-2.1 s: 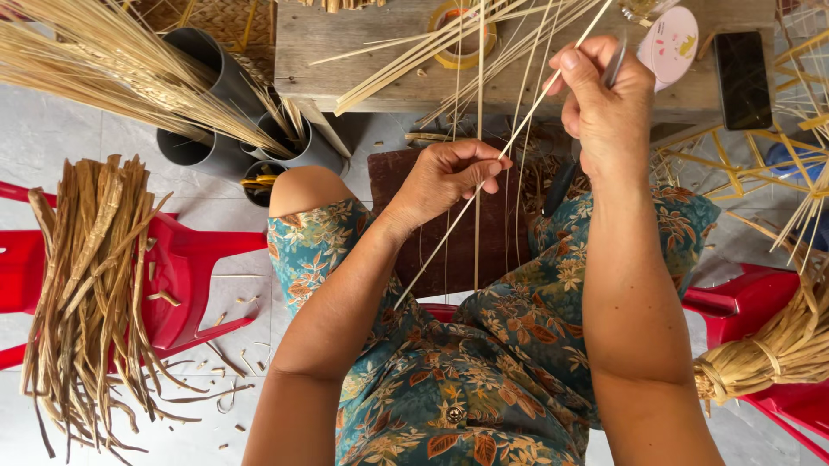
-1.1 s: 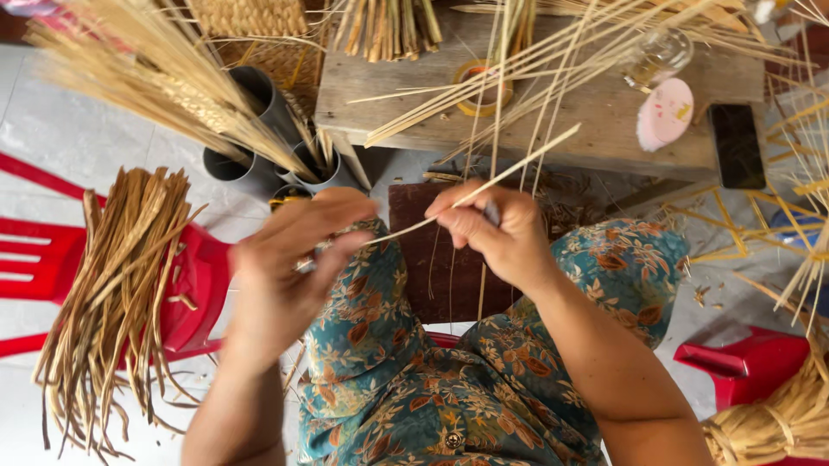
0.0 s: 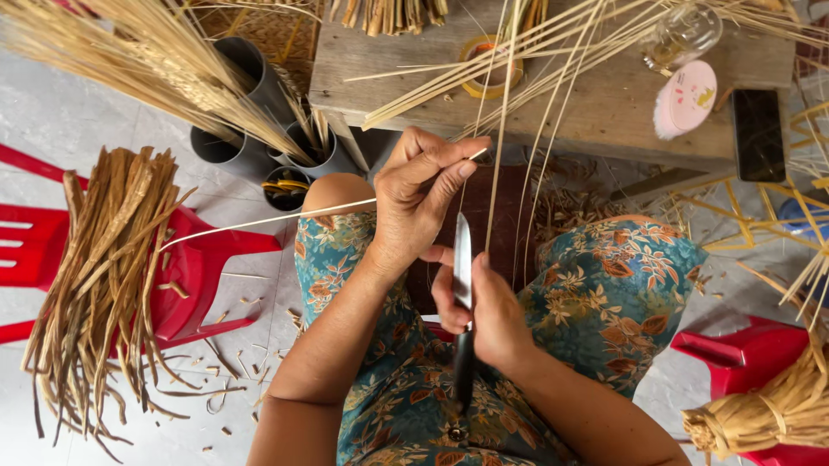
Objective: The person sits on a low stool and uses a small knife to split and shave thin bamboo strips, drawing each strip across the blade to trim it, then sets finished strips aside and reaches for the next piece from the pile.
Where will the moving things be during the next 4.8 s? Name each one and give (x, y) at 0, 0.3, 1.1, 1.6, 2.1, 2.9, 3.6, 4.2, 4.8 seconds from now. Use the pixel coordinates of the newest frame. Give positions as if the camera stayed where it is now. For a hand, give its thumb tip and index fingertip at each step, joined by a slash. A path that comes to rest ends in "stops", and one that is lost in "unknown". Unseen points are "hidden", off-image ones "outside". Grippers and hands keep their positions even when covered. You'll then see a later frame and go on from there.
small knife with black handle: (464, 313) (505, 278) (485, 284) (486, 285) (483, 284) (512, 285) (504, 287) (514, 287) (516, 281)
thin bamboo strip: (324, 210) (311, 215) (316, 218) (317, 219) (319, 219) (388, 214) (436, 217) (485, 215) (510, 208)
left hand: (475, 170)/(479, 144) (479, 202)/(480, 183) (473, 224)/(473, 209) (474, 224)/(472, 209) (472, 227)/(471, 212) (469, 229)/(470, 211) (482, 223)/(485, 213) (474, 222)/(479, 211) (464, 215)/(467, 205)
right hand: (485, 251)/(429, 254) (540, 249)/(513, 190) (510, 251)/(494, 208) (508, 252)/(491, 210) (503, 251)/(487, 215) (536, 244)/(515, 205) (519, 242)/(501, 206) (531, 237)/(509, 204) (538, 238)/(515, 198)

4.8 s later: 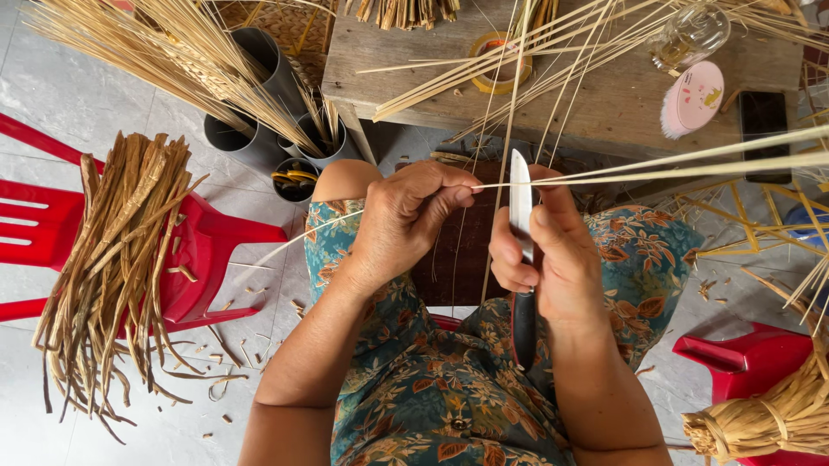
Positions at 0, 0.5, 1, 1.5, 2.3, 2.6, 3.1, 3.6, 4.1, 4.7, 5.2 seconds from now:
small knife with black handle: (522, 259) (506, 264) (484, 290) (493, 274) (477, 282) (483, 280) (469, 281) (485, 284) (568, 231) (584, 230) (586, 228)
thin bamboo strip: (518, 184) (511, 182) (552, 135) (517, 158) (498, 137) (488, 133) (471, 117) (424, 81) (500, 167) (512, 161) (524, 164)
wider flat bamboo strip: (513, 110) (513, 110) (513, 110) (513, 110) (513, 110) (513, 110) (513, 110) (513, 110) (513, 110) (513, 110) (535, 114)
left hand: (471, 190)/(474, 180) (474, 187)/(467, 151) (551, 149)/(530, 148) (498, 157)/(502, 146) (517, 101)/(520, 112) (501, 119)/(495, 110) (480, 120)/(476, 121) (410, 33)/(412, 50) (509, 178)/(503, 181) (514, 163)/(504, 161) (516, 163)/(504, 168)
right hand: (546, 213)/(524, 174) (517, 212)/(500, 177) (466, 222)/(441, 203) (481, 212)/(461, 198) (458, 222)/(439, 212) (463, 220)/(444, 208) (447, 221)/(433, 211) (471, 211)/(464, 202) (617, 177)/(608, 156) (636, 182)/(623, 158) (630, 177)/(617, 159)

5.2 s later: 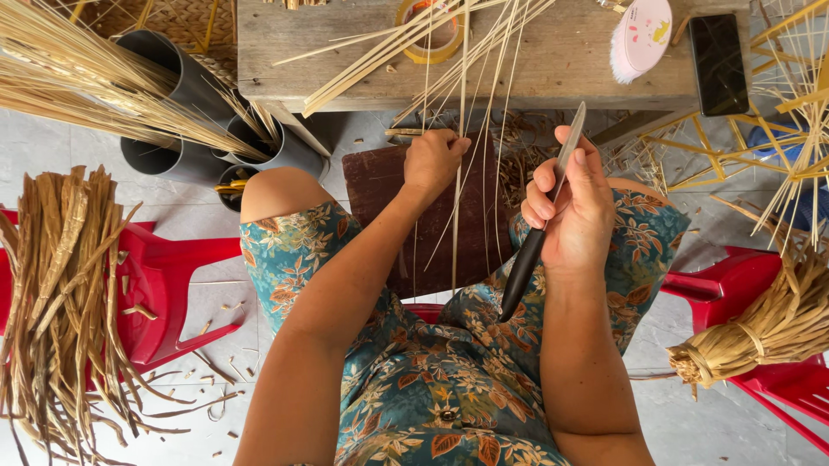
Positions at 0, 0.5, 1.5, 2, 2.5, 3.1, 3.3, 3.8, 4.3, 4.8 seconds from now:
small knife with black handle: (544, 214) (527, 214) (444, 270) (457, 273) (516, 342) (357, 449) (438, 432) (446, 406) outside outside
wider flat bamboo strip: (462, 110) (424, 119) hidden hidden hidden hidden outside outside outside outside
left hand: (468, 140)/(457, 147) (459, 119)/(459, 109) outside unknown
right hand: (583, 153)/(568, 133) (562, 148)/(535, 134) (402, 233)/(399, 244) (416, 246)/(411, 248) (458, 299)/(463, 293) (330, 413)/(329, 425) (386, 418)/(377, 400) (472, 395)/(411, 302) outside/(352, 413) outside/(353, 416)

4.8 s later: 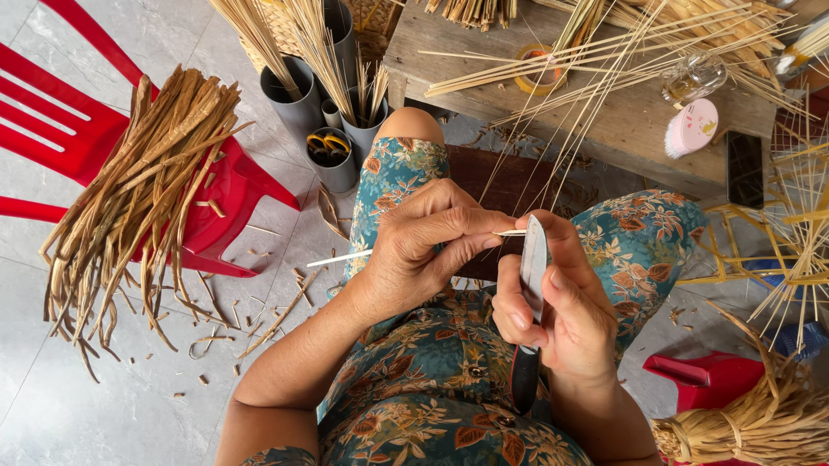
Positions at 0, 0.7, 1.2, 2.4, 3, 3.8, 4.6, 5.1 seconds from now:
small knife with black handle: (530, 315) (531, 314) (518, 303) (529, 283) (529, 275) (510, 275) (511, 263) (519, 261)
wider flat bamboo strip: (421, 247) (419, 247) (425, 247) (481, 221) (534, 196) (543, 172) (550, 160) (560, 137)
left hand: (498, 247)/(512, 219) (502, 248)/(516, 222) (502, 245)/(514, 221) (471, 235)/(496, 218) (472, 224)/(482, 215) (519, 185)/(525, 182) (530, 161)/(533, 151) (552, 148)/(547, 149)
right hand: (562, 272)/(524, 220) (563, 269)/(529, 222) (549, 261)/(525, 221) (549, 227)/(527, 197) (545, 222)/(526, 195) (518, 210)/(492, 189) (511, 199)/(490, 186) (523, 196)/(502, 183)

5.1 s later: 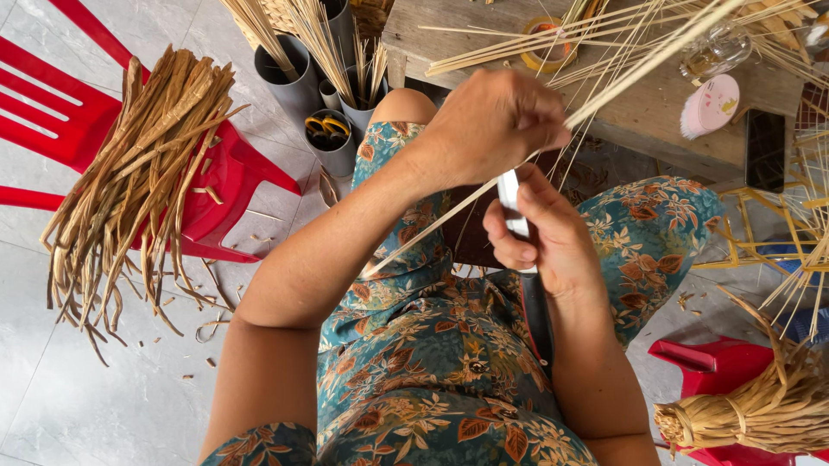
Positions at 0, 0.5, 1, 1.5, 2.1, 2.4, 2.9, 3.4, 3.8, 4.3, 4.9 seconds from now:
small knife with black handle: (525, 259) (498, 267) (497, 264) (508, 265) (536, 241) (546, 241) (541, 240) (563, 233) (557, 267) (530, 272) (521, 286)
wider flat bamboo strip: (570, 123) (536, 101) (542, 103) (539, 62) (601, 127) (621, 137) (562, 97) (317, 183) (473, 220) (460, 227) (482, 212)
left hand: (561, 136)/(555, 137) (550, 74)/(540, 77) (538, 124)/(529, 123) (547, 53)/(544, 64) (517, 146)/(526, 133) (520, 164)/(528, 146) (530, 180)/(557, 156) (452, 234)/(453, 233) (464, 231)/(481, 205) (470, 232)/(482, 208) (486, 226)/(505, 191)
right hand: (529, 189)/(506, 175) (485, 207)/(472, 206) (490, 203)/(476, 203) (501, 211)/(484, 211) (546, 195)/(540, 197) (563, 196)/(559, 192) (533, 200)/(526, 202) (526, 224)/(514, 221) (585, 224)/(547, 201) (539, 236)/(521, 182) (552, 234)/(521, 191)

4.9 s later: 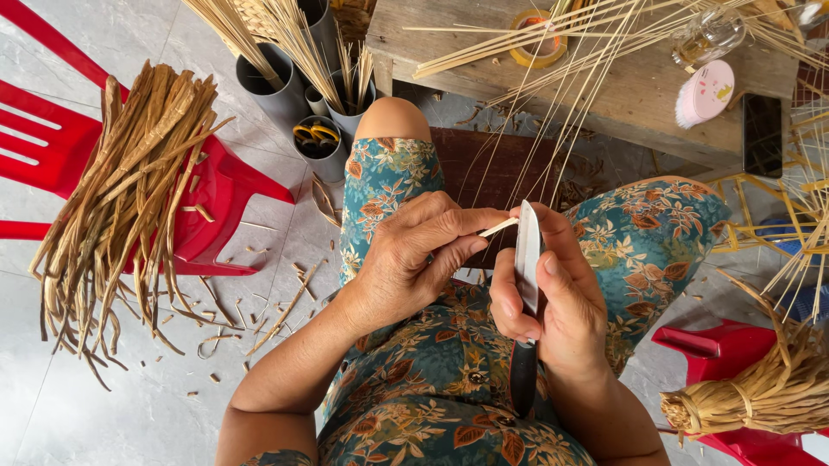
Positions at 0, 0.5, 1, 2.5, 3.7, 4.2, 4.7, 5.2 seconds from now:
small knife with black handle: (526, 308) (521, 310) (522, 309) (530, 308) (519, 296) (513, 292) (512, 289) (511, 286)
wider flat bamboo strip: (482, 234) (478, 236) (494, 234) (411, 265) (427, 250) (452, 235) (502, 211) (529, 190)
left hand: (486, 247)/(504, 212) (483, 248)/(502, 213) (472, 249)/(507, 215) (472, 247)/(505, 219) (477, 248)/(496, 224) (471, 243)/(484, 228) (468, 240)/(484, 225) (470, 236)/(481, 224)
right hand: (555, 254)/(519, 208) (552, 259)/(521, 211) (554, 258)/(524, 220) (555, 251)/(520, 216) (537, 231)/(508, 213) (522, 228)/(497, 208) (520, 223)/(495, 209) (518, 215)/(492, 207)

